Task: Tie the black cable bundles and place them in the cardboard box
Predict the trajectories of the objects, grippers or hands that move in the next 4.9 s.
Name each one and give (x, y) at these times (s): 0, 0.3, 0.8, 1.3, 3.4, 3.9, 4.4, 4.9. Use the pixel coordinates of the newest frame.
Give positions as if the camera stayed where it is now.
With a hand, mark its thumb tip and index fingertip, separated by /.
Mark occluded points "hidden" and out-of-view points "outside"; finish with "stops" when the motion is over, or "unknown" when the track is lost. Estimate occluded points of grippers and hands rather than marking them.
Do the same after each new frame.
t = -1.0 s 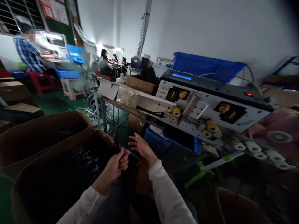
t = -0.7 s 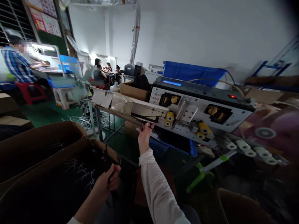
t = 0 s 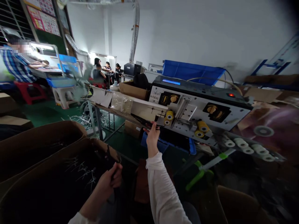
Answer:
black cable bundle: (114, 175) (110, 172) (136, 183) (130, 177) (144, 120) (117, 144) (145, 209) (154, 192)
handful of black cables: (147, 124) (157, 166) (145, 172) (144, 165) hidden hidden hidden hidden
left hand: (118, 163)/(121, 168) (117, 162)/(121, 167) (143, 169)/(144, 174) (136, 165)/(137, 171) (155, 119)/(155, 124) (116, 129)/(118, 135) unknown
right hand: (155, 122)/(151, 123) (156, 155)/(152, 160) (140, 160)/(141, 167) (144, 153)/(138, 159) (147, 166)/(148, 172) unknown

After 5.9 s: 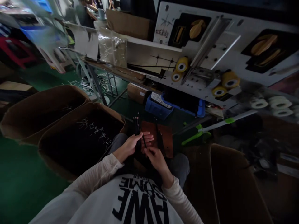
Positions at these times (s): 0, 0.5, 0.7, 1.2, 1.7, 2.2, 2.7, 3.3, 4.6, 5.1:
black cable bundle: (137, 137) (136, 138) (139, 142) (143, 143) (134, 141) (133, 142) (129, 136) (131, 138) (138, 140) (139, 140)
left hand: (144, 133)/(148, 134) (143, 138)/(143, 143) (146, 143)/(141, 150) (148, 148)/(148, 152) (139, 143)/(143, 145) (139, 140)/(143, 141) (135, 137)/(134, 140) (137, 139)/(137, 143) (145, 138)/(145, 139) (146, 140)/(147, 143)
right hand: (145, 149)/(143, 155) (146, 145)/(146, 146) (143, 137)/(141, 133) (152, 127)/(151, 127) (150, 148)/(152, 151) (142, 152)/(142, 155) (161, 141)/(162, 141) (159, 139)/(160, 138) (144, 136)/(144, 136) (144, 132)/(145, 129)

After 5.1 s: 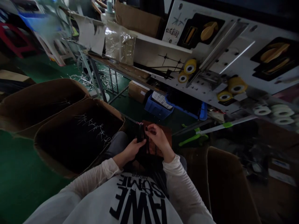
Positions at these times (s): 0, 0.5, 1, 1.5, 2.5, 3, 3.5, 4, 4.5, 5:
black cable bundle: (141, 139) (141, 140) (140, 142) (128, 139) (122, 138) (118, 140) (114, 128) (131, 127) (117, 123) (113, 119)
handful of black cables: (150, 70) (150, 70) (150, 70) (150, 70) (151, 68) (159, 88) (185, 147) (144, 117) (143, 128) (131, 136)
left hand: (149, 140)/(149, 143) (149, 141)/(149, 141) (146, 142)/(147, 147) (135, 138)/(139, 142) (129, 138)/(133, 142) (123, 139)/(128, 142) (122, 126)/(125, 131) (141, 133)/(139, 131) (127, 121)/(126, 123) (123, 116)/(124, 117)
right hand: (146, 132)/(147, 129) (148, 133)/(146, 125) (146, 126)/(146, 117) (162, 76)/(163, 80) (169, 60)/(164, 65) unknown

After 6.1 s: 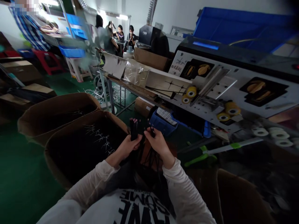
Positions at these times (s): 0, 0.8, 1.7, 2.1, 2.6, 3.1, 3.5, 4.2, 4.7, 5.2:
black cable bundle: (135, 134) (137, 143) (132, 145) (132, 145) (132, 146) (132, 147) (129, 145) (141, 149) (137, 146) (133, 145)
handful of black cables: (151, 138) (143, 131) hidden hidden hidden hidden hidden hidden hidden hidden
handful of black cables: (161, 93) (161, 93) (161, 93) (161, 93) (161, 92) (160, 92) (165, 99) (149, 145) hidden hidden
left hand: (143, 137)/(142, 140) (145, 143)/(145, 149) (138, 148)/(142, 148) (138, 149)/(142, 150) (137, 149)/(141, 150) (138, 150)/(141, 152) (136, 148)/(139, 150) (150, 151)/(151, 153) (144, 151)/(145, 154) (140, 148)/(141, 151)
right hand: (145, 132)/(146, 135) (139, 129)/(136, 127) (169, 101)/(170, 100) (170, 94)/(171, 95) (170, 93)/(171, 94) (169, 91)/(170, 91) (172, 101)/(170, 100) (148, 142)/(148, 145) (167, 98)/(168, 95) (170, 101)/(172, 101)

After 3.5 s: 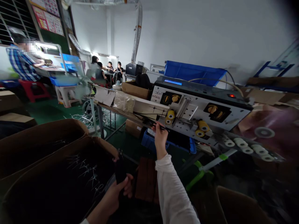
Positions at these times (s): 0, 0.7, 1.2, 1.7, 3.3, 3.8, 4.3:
black cable bundle: (121, 175) (134, 178) (129, 174) (125, 175) hidden hidden (84, 182)
handful of black cables: (152, 123) (142, 171) hidden hidden hidden hidden hidden
left hand: (128, 177)/(132, 179) (142, 178)/(144, 181) (137, 180)/(138, 183) (133, 177)/(134, 181) unknown
right hand: (158, 124)/(156, 123) (140, 169)/(140, 171) (153, 121)/(154, 119) (156, 124)/(158, 123) (160, 219)/(160, 212) outside (153, 194)/(145, 186)

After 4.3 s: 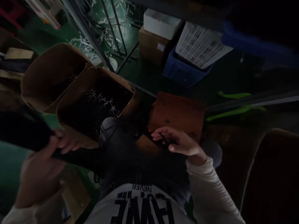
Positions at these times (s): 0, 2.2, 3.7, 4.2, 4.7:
black cable bundle: (40, 138) hidden (103, 143) hidden hidden

